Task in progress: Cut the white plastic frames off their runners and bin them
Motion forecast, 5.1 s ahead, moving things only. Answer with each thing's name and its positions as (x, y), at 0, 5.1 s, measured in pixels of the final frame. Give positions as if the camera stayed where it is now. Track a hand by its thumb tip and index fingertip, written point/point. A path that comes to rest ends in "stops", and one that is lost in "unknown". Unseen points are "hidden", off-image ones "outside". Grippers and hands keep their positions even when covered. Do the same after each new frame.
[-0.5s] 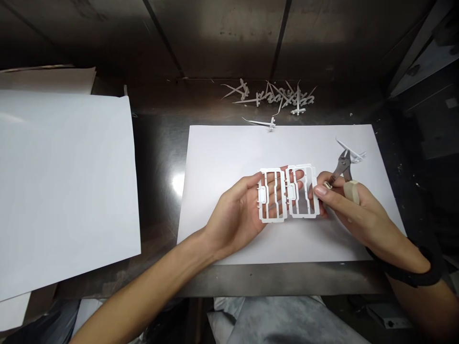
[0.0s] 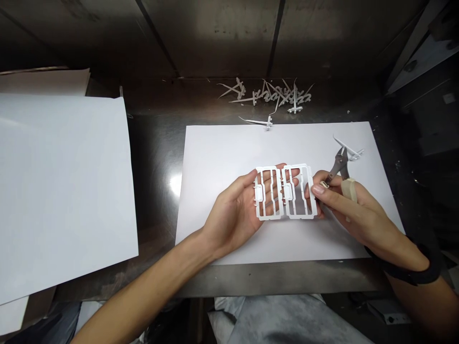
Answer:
side cutters with cream handles: (341, 169) (349, 151)
left hand: (262, 171)/(287, 163) (262, 261)/(270, 251)
right hand: (312, 187)/(318, 204) (362, 163)/(352, 158)

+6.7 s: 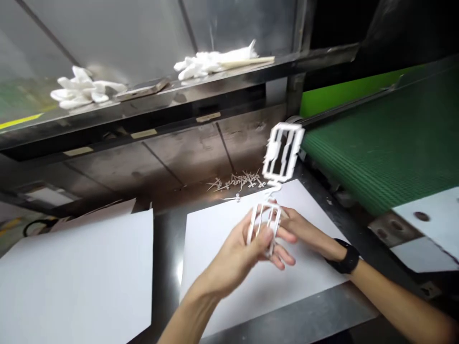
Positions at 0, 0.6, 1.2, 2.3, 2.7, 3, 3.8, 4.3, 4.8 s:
side cutters with cream handles: hidden (264, 222) (277, 218) (268, 219) (266, 221) (266, 224) (273, 249) (274, 253) (277, 252)
white plastic frame: (263, 227) (228, 242) (243, 251) (243, 251) (240, 254) (241, 255) (248, 254) (252, 256) (252, 254)
white plastic frame: (283, 152) (219, 195) (235, 203) (228, 204) (232, 197) (236, 198) (261, 208) (258, 216) (253, 221)
white plastic runner: (273, 190) (224, 215) (239, 222) (234, 221) (236, 222) (238, 224) (255, 232) (256, 236) (254, 237)
left hand: (279, 225)/(279, 212) (217, 223)/(239, 228) (232, 230)/(247, 230) (216, 227)/(248, 227) (216, 232)/(247, 233) (227, 234)/(248, 238) (251, 256)/(250, 265) (251, 255)/(246, 272) (249, 254)/(245, 273)

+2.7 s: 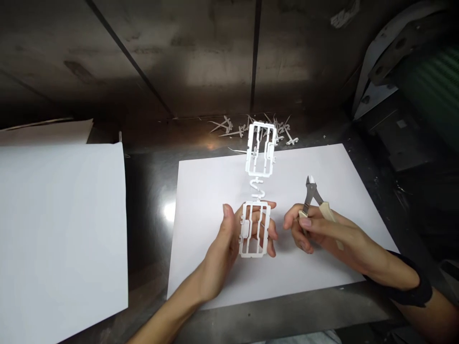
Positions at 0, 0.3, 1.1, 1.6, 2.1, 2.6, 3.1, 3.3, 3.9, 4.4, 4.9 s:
side cutters with cream handles: (313, 199) (310, 202) (301, 232) (305, 239) (308, 237) (307, 239) (307, 243) (305, 240) (307, 234) (319, 212) (314, 213)
white plastic frame: (255, 229) (256, 232) (260, 231) (263, 239) (261, 239) (258, 239) (258, 241) (257, 239) (259, 234) (248, 216) (244, 212)
white plastic frame: (260, 149) (268, 152) (313, 180) (310, 197) (301, 207) (294, 215) (293, 217) (290, 216) (304, 201) (245, 191) (245, 191)
white plastic runner: (257, 188) (261, 192) (285, 208) (290, 216) (288, 218) (285, 220) (286, 223) (283, 221) (289, 215) (274, 201) (274, 201)
left hand: (228, 201)/(271, 206) (248, 209)/(276, 215) (279, 243)/(275, 253) (283, 245)/(271, 265) (282, 244)/(272, 269) (278, 244)/(270, 270) (279, 249)/(269, 277) (276, 247)/(267, 272) (277, 244)/(268, 258) (217, 188)/(267, 187) (205, 186)/(253, 174)
right hand: (297, 217)/(285, 231) (294, 220)/(287, 233) (289, 240)/(300, 247) (291, 254)/(303, 264) (294, 251)/(303, 261) (291, 250)/(307, 262) (293, 256)/(304, 272) (289, 251)/(310, 265) (301, 241)/(313, 251) (297, 219)/(311, 231) (295, 219)/(310, 232)

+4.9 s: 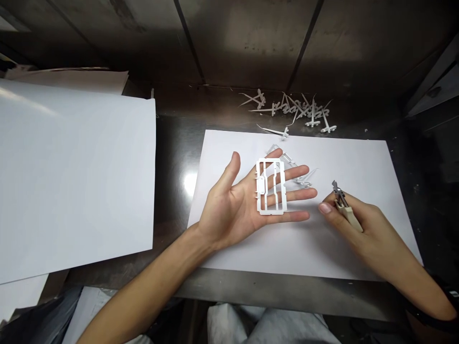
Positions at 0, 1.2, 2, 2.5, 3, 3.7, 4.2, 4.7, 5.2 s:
side cutters with cream handles: (343, 203) (316, 194) (316, 194) (354, 179) (378, 174) (349, 188) (338, 203) (406, 179) (393, 189)
white plastic frame: (271, 186) (269, 186) (269, 187) (275, 196) (268, 193) (278, 204) (270, 197) (270, 207) (271, 193)
white plastic frame: (283, 162) (283, 162) (283, 162) (307, 160) (313, 164) (374, 217) (314, 201) (296, 190) (316, 199)
white plastic runner: (306, 180) (306, 180) (309, 183) (340, 178) (349, 182) (342, 192) (329, 166) (319, 155) (305, 165)
left hand: (236, 152)/(288, 149) (251, 160)/(293, 162) (253, 163)/(293, 162) (280, 177)/(289, 183) (286, 186)/(287, 186) (294, 210)/(298, 200) (299, 199)/(300, 199) (278, 173)/(294, 182) (309, 203)/(302, 206)
right hand: (320, 205)/(332, 221) (316, 198)/(309, 181) (311, 197)/(304, 179) (330, 183)/(331, 182) (344, 181)/(339, 183) (340, 194)/(322, 204) (315, 207)/(323, 216) (355, 186)/(352, 198) (348, 195)/(347, 199)

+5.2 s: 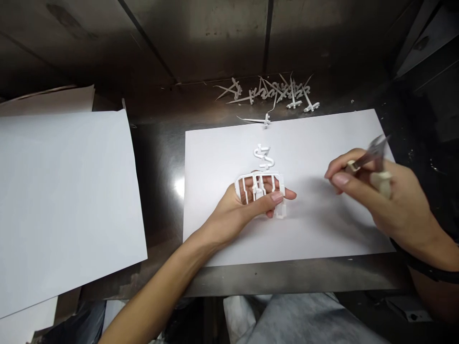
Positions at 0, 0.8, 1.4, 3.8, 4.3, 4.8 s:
side cutters with cream handles: (374, 162) (318, 201) (322, 205) stops
white plastic frame: (252, 187) (255, 197) (256, 197) (259, 196) (255, 193) (255, 196)
white plastic frame: (271, 194) (267, 197) (263, 204) (248, 218) (244, 209) (244, 211)
white plastic runner: (263, 157) (294, 177) (294, 181) (301, 182) (302, 181) (304, 184)
left hand: (291, 192)/(287, 195) (289, 206)/(288, 209) (292, 213)/(294, 214) (292, 205)/(286, 207) (289, 202)/(281, 200) (290, 210)/(284, 204)
right hand: (331, 175)/(331, 180) (300, 210)/(311, 212) (306, 219)/(319, 225) (308, 214)/(328, 230) (301, 211)/(323, 223) (306, 218)/(326, 227)

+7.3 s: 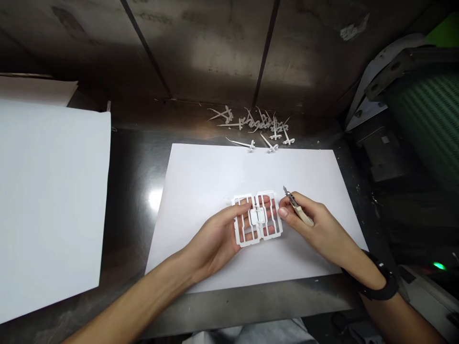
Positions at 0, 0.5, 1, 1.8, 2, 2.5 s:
side cutters with cream handles: (295, 204) (308, 193) (319, 189) (322, 188) (321, 189) (319, 191)
white plastic frame: (268, 215) (281, 214) (288, 211) stops
left hand: (256, 204)/(269, 199) (241, 193)/(270, 200) (251, 196)/(257, 201) (231, 183)/(264, 187) stops
right hand: (279, 207)/(283, 216) (287, 207)/(290, 212) (294, 205)/(297, 208) stops

